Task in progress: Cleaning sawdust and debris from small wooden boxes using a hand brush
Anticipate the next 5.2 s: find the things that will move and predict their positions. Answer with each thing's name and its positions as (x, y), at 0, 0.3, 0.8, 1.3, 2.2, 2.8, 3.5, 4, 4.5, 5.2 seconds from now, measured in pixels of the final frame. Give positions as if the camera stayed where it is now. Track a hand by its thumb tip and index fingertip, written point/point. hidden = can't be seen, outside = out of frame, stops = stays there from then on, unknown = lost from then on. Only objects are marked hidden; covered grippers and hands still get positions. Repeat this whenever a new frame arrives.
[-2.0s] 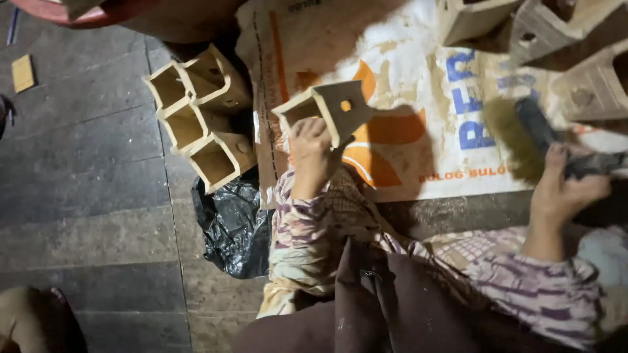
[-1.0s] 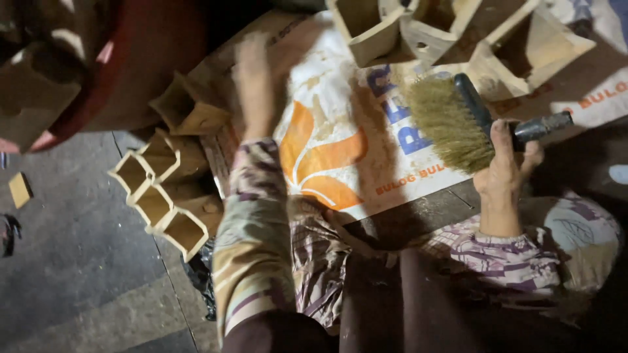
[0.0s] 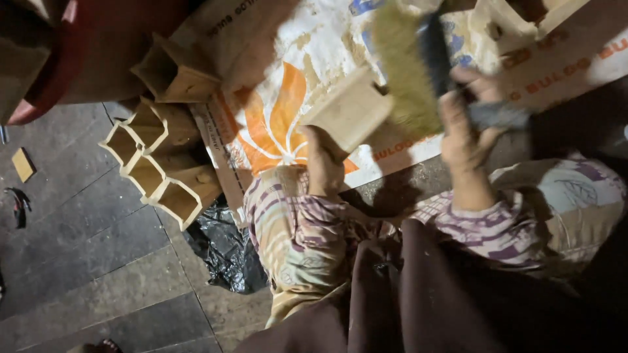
hand brush with black handle: (432, 74) (415, 80) (379, 111) (390, 129) (379, 110) (389, 122) (420, 95) (415, 125) (441, 84) (460, 70)
small carved wooden box: (348, 110) (329, 105) (330, 96) (314, 97) (330, 108) (317, 109) (342, 117) (324, 108) (307, 105) (344, 114)
left hand: (296, 129)/(324, 150) (301, 130)/(318, 127) (292, 127)/(314, 105) (276, 131)/(287, 109) (337, 143)/(314, 120) (328, 158)/(301, 114) (316, 128)/(324, 123) (301, 134)/(307, 120) (289, 133)/(292, 114) (350, 156)/(340, 134)
right hand: (451, 98)/(460, 73) (423, 96)/(425, 86) (385, 126)/(386, 114) (408, 135)/(419, 133) (403, 115)/(408, 105) (412, 139)/(413, 116) (437, 104)/(444, 91) (428, 128)/(429, 119) (450, 94)/(455, 83) (477, 79)/(486, 68)

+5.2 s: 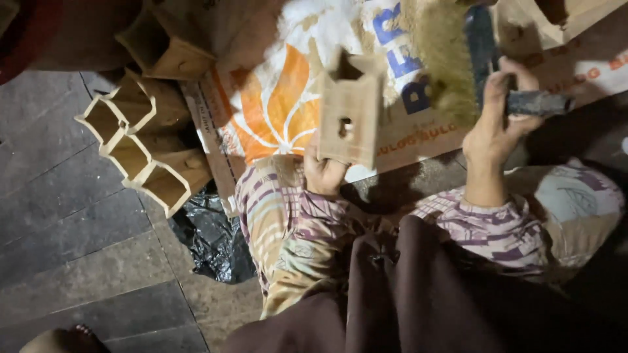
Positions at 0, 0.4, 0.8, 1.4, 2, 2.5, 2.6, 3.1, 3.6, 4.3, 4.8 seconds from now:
hand brush with black handle: (476, 69) (436, 81) (465, 78) (378, 129) (369, 136) (400, 115) (410, 102) (391, 75) (323, 111) (324, 78) (340, 62)
small carved wooden box: (347, 108) (368, 110) (341, 106) (351, 109) (334, 104) (313, 107) (314, 114) (315, 94) (298, 97) (336, 101) (351, 93)
left hand: (350, 152)/(341, 128) (302, 135)/(336, 109) (309, 140)/(312, 115) (303, 125)/(327, 115) (289, 119)/(310, 90) (262, 131)/(286, 114) (248, 134)/(295, 112) (281, 112)/(311, 95) (283, 112)/(310, 134) (307, 107)/(330, 87) (315, 104)/(341, 80)
right hand: (493, 79)/(504, 69) (451, 64)/(441, 59) (477, 90)/(488, 74) (406, 130)/(401, 122) (395, 140)/(434, 126) (415, 119)/(416, 118) (431, 105)/(450, 90) (418, 81)/(427, 71) (332, 122)/(333, 118) (337, 84)/(346, 79) (351, 68)/(356, 64)

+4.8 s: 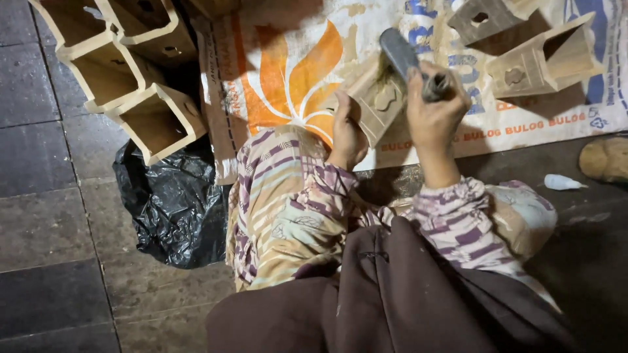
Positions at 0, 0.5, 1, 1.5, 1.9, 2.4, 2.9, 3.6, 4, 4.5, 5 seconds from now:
hand brush with black handle: (404, 63) (412, 62) (455, 86) (435, 77) (435, 98) (490, 94) (460, 100) (432, 119) (448, 103) (448, 95) (454, 111)
small carved wooden box: (373, 96) (377, 101) (364, 83) (362, 91) (348, 76) (353, 72) (351, 77) (358, 97) (372, 104) (358, 77) (365, 81)
left hand: (337, 94)/(365, 81) (330, 93)/(359, 85) (315, 81)/(336, 79) (308, 87)/(348, 76) (298, 80)/(331, 64) (302, 76)/(332, 66) (303, 83)/(330, 75) (340, 86)/(350, 90) (344, 76)/(371, 75) (322, 79)/(341, 64) (307, 71)/(351, 67)
right hand: (413, 72)/(419, 70) (414, 77)/(420, 70) (468, 90)/(476, 85) (445, 86)/(460, 75) (459, 102)/(479, 96) (514, 108)/(526, 104) (478, 110)/(483, 104) (445, 114)/(445, 116) (467, 117)/(476, 111) (466, 114)/(488, 102) (472, 115)/(478, 113)

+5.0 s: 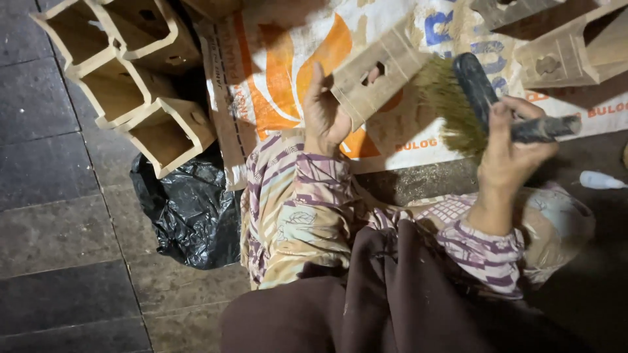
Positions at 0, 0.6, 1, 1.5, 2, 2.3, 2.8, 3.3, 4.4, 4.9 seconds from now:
hand brush with black handle: (476, 103) (399, 106) (410, 106) (422, 93) (485, 78) (506, 72) (459, 83) (397, 125) (460, 86) (493, 69)
small carved wooden box: (376, 74) (405, 83) (362, 65) (373, 69) (384, 72) (377, 62) (357, 62) (357, 57) (343, 46) (368, 56)
left hand: (314, 66)/(361, 59) (346, 86)/(375, 87) (291, 77)/(335, 58) (304, 75)/(351, 59) (333, 74)/(361, 62) (311, 72)/(360, 53) (304, 85)/(330, 65) (298, 89)/(328, 69) (282, 93)/(321, 53) (338, 69)/(341, 95)
right hand: (496, 107)/(504, 104) (418, 99)/(422, 101) (432, 105)/(438, 106) (474, 104)/(460, 97) (501, 88)/(501, 89) (524, 96)/(532, 79) (487, 103)/(503, 99) (407, 134)/(418, 124) (467, 78)/(485, 109) (519, 52)/(534, 64)

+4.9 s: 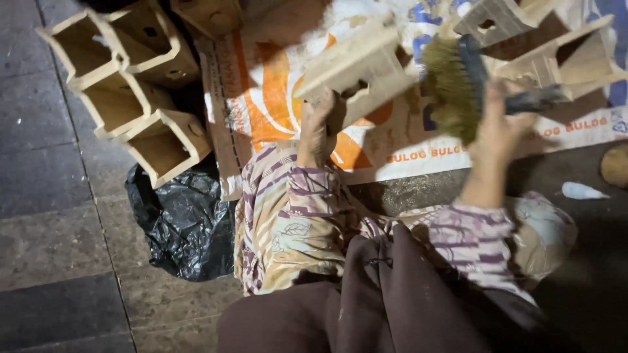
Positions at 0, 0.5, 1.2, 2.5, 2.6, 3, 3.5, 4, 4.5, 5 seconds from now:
hand brush with black handle: (471, 86) (488, 84) (534, 78) (454, 96) (455, 98) (506, 90) (467, 78) (449, 97) (483, 79) (437, 103)
small carved wooden box: (355, 75) (414, 102) (361, 92) (375, 102) (378, 102) (380, 97) (369, 99) (366, 99) (355, 93) (359, 77)
left hand: (327, 86)/(331, 111) (389, 134)/(371, 99) (331, 104)/(354, 87) (349, 115)/(350, 84) (364, 118)/(346, 72) (385, 126)/(339, 60) (384, 118)/(329, 62) (376, 121)/(330, 60) (325, 107)/(336, 88) (349, 105)/(325, 73)
right hand: (493, 71)/(508, 82) (436, 86)/(450, 83) (569, 103)/(572, 76) (457, 104)/(468, 100) (457, 108)/(470, 99) (528, 123)/(556, 107) (482, 88)/(492, 81) (463, 104)/(475, 91) (482, 85)/(489, 89) (434, 119)/(449, 106)

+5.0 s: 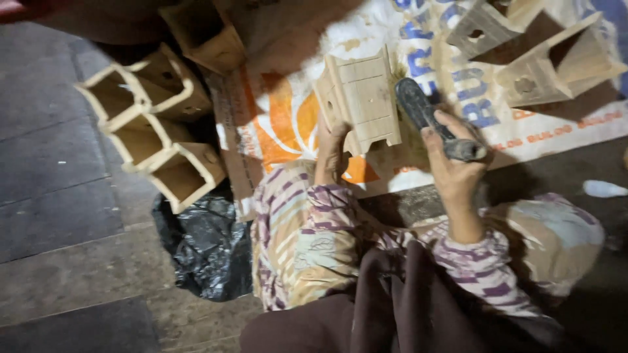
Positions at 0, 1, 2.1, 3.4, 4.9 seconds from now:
hand brush with black handle: (424, 116) (461, 149) (444, 145) (309, 161) (404, 134)
small carved wooden box: (358, 100) (294, 11) (279, 4) stops
small carved wooden box: (493, 27) (493, 27) (493, 27) (493, 27) outside
left hand: (350, 126)/(326, 100) (312, 37)/(229, 18) (251, 184)/(233, 181) (262, 313)/(248, 259) outside
right hand: (424, 130)/(436, 117) (480, 153)/(483, 148) (465, 136)/(476, 139) (311, 169)/(319, 159) (418, 137)/(414, 133)

